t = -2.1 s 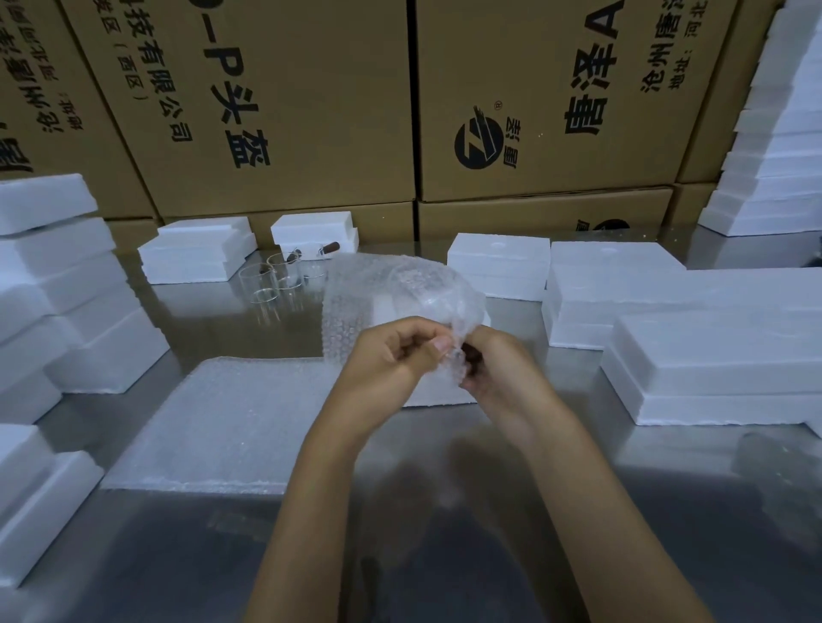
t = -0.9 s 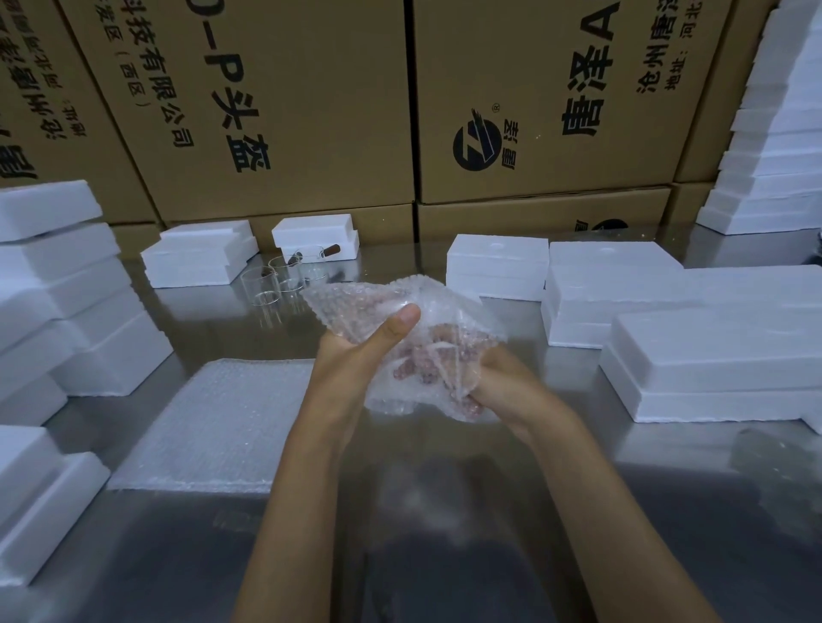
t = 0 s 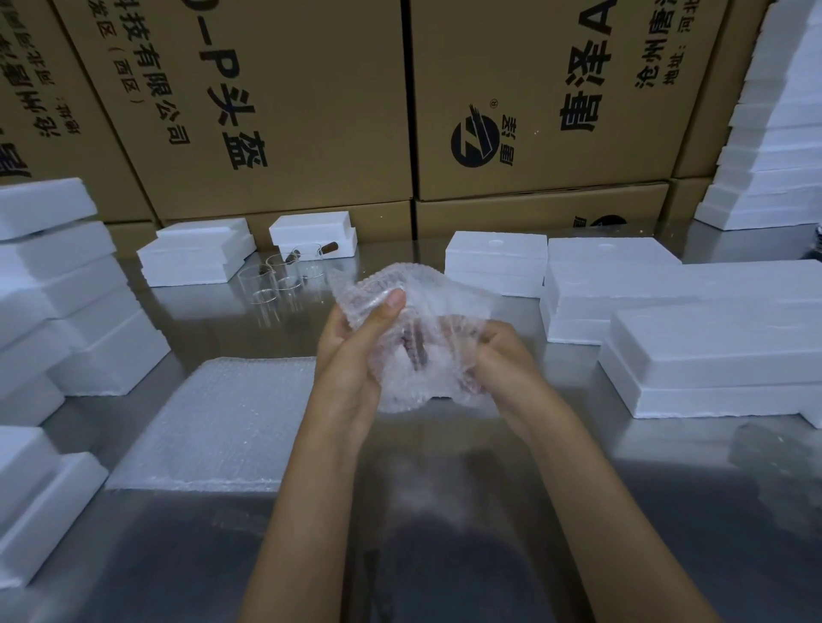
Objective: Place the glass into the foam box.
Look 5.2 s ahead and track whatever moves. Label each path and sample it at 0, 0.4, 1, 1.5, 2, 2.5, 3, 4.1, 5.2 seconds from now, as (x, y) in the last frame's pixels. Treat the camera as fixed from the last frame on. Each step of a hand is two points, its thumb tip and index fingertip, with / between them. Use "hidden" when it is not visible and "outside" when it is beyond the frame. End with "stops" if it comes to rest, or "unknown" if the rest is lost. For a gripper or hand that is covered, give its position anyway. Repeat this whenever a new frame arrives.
bubble-wrapped glass cup with wooden handle: (417, 334) (401, 314) (463, 362) (449, 386) (443, 404) (441, 411) (448, 401) (413, 332) (415, 353)
left hand: (405, 301)/(392, 281) (352, 285)/(375, 276) (463, 386)/(450, 346) (445, 379)/(433, 377) (429, 376)/(437, 380) (423, 383)/(401, 401) (396, 353)/(416, 367) (419, 347)/(384, 301) (422, 362)/(392, 335)
right hand: (432, 334)/(421, 330) (427, 400)/(413, 392) (479, 337)/(487, 356) (458, 336)/(444, 357) (458, 342)/(451, 378) (437, 354)/(443, 398) (509, 309)/(483, 350) (453, 332)/(448, 310) (463, 347)/(450, 337)

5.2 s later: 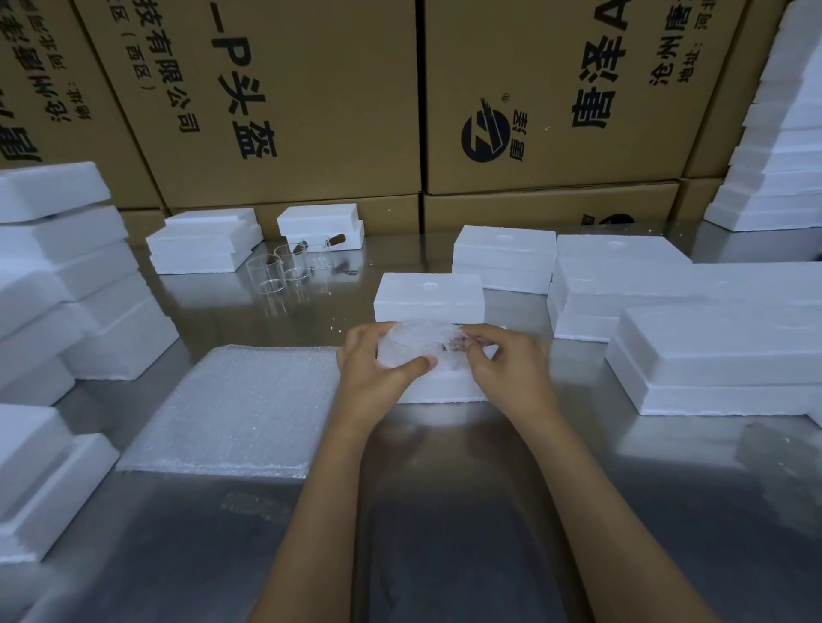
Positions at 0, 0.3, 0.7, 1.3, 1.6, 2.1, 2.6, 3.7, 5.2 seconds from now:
white foam box base: (439, 376) (439, 376) (439, 376) (439, 376) (439, 376) (439, 376) (439, 376) (448, 380) (474, 316)
white foam box lid: (430, 295) (430, 295) (430, 295) (438, 279) (447, 268) (445, 331) (448, 335) (450, 333) (482, 274)
left hand: (430, 354)/(400, 327) (377, 307)/(369, 308) (361, 290)/(369, 296) (370, 294)/(373, 287) (340, 261)/(361, 252) (386, 316)/(384, 300) (384, 321)/(393, 308) (386, 324)/(396, 309) (465, 316)/(432, 270)
right hand: (471, 340)/(458, 330) (521, 305)/(511, 300) (523, 278)/(497, 298) (529, 275)/(494, 282) (543, 256)/(525, 257) (508, 316)/(509, 305) (511, 314)/(516, 310) (512, 322)/(517, 313) (483, 334)/(487, 283)

